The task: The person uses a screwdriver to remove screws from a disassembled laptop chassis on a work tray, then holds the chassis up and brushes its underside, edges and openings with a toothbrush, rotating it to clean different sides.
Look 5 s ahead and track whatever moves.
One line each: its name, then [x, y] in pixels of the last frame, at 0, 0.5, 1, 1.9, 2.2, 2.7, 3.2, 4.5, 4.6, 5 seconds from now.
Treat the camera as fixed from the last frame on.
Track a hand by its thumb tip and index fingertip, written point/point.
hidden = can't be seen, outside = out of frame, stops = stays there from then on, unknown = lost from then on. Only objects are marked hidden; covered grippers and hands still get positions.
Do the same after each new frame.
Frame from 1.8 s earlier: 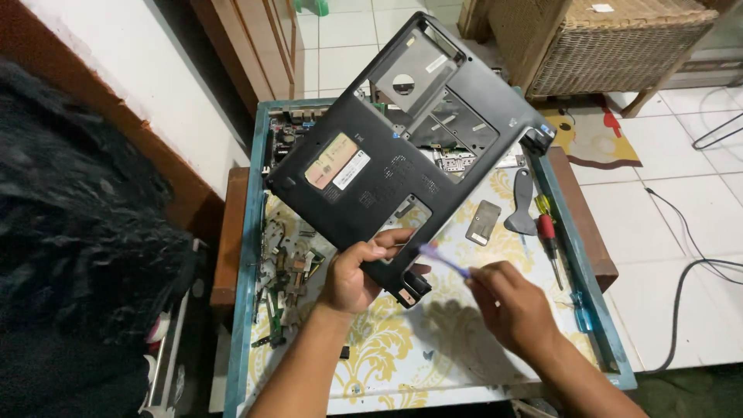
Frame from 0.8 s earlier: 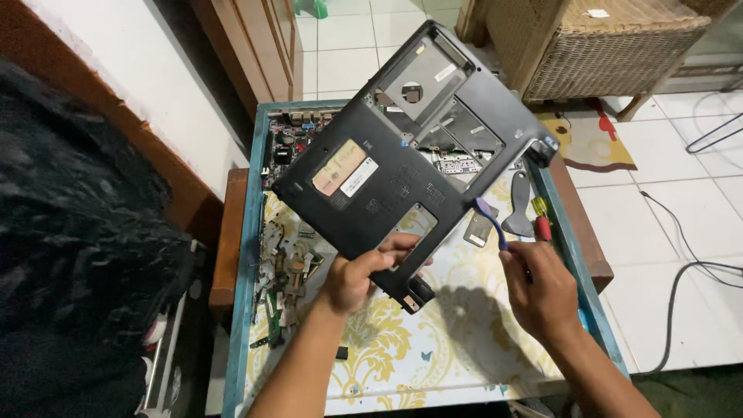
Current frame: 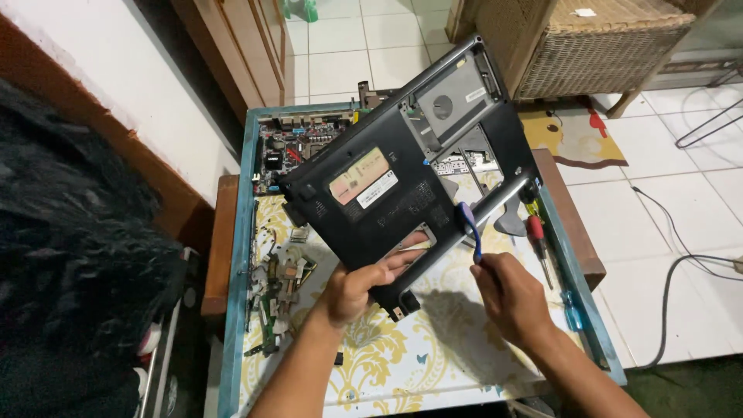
black and gray laptop bottom chassis: [418, 176] [427, 178] [419, 175] [409, 171] [389, 159] [359, 151] [352, 154] [422, 158] [411, 160] [327, 195]
blue and purple toothbrush: [478, 250] [487, 245] [463, 264] [471, 257] [430, 297] [446, 288] [437, 288] [545, 242] [526, 247] [465, 263]
left hand: [389, 275]/[417, 238] [388, 285]/[421, 240] [384, 278]/[419, 232] [378, 271]/[405, 226] [366, 247]/[400, 227] [352, 227]/[373, 196] [359, 226]/[375, 196] [474, 315]/[474, 292] [468, 302]/[478, 262] [415, 256]/[429, 237]
right hand: [474, 268]/[475, 262] [485, 268]/[487, 262] [466, 280]/[469, 269] [473, 276]/[475, 268] [443, 316]/[438, 299] [457, 304]/[453, 292] [449, 299]/[446, 287] [519, 263]/[528, 229] [506, 265]/[505, 262] [459, 286]/[451, 297]

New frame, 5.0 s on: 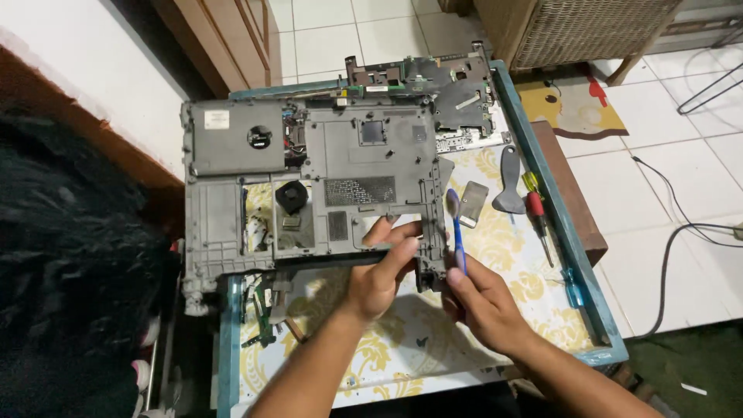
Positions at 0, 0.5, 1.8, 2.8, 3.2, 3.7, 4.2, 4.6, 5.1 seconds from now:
black and gray laptop bottom chassis: [311, 186] [256, 189] [294, 157] [318, 155] [316, 156] [320, 151] [331, 151] [331, 160] [334, 156]
blue and purple toothbrush: [460, 250] [439, 279] [449, 261] [456, 255] [459, 255] [442, 270] [472, 240] [468, 243] [513, 204]
left hand: [407, 245]/[421, 224] [362, 225]/[362, 194] [366, 238]/[380, 217] [372, 250]/[368, 238] [364, 250]/[361, 246] [367, 255]/[372, 193] [378, 256]/[371, 247] [359, 257]/[373, 209] [371, 263]/[374, 250]
right hand: [454, 274]/[446, 285] [450, 291]/[450, 282] [457, 277]/[458, 267] [463, 269]/[463, 258] [465, 271]/[465, 262] [451, 288]/[449, 275] [475, 251]/[477, 245] [470, 256]/[468, 250] [509, 220]/[518, 219]

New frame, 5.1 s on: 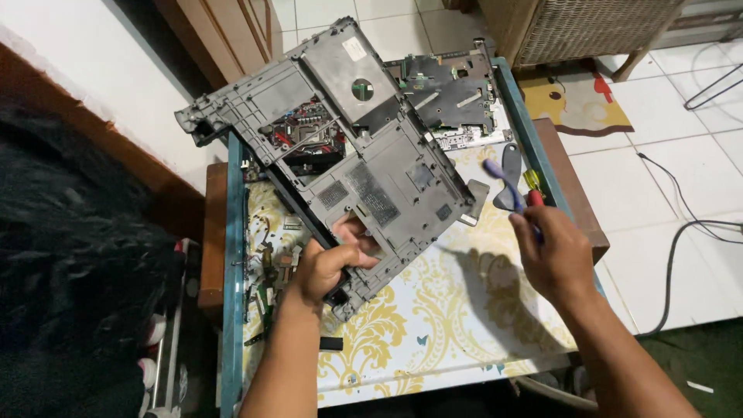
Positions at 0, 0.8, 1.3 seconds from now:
black and gray laptop bottom chassis: [339, 153] [428, 141] [363, 130]
blue and purple toothbrush: [518, 202] [506, 222] [440, 270]
left hand: [375, 260]/[378, 247] [457, 301]/[462, 257] [396, 241]/[423, 246]
right hand: [514, 218]/[523, 216] [477, 238]/[480, 242] [461, 294]/[443, 264]

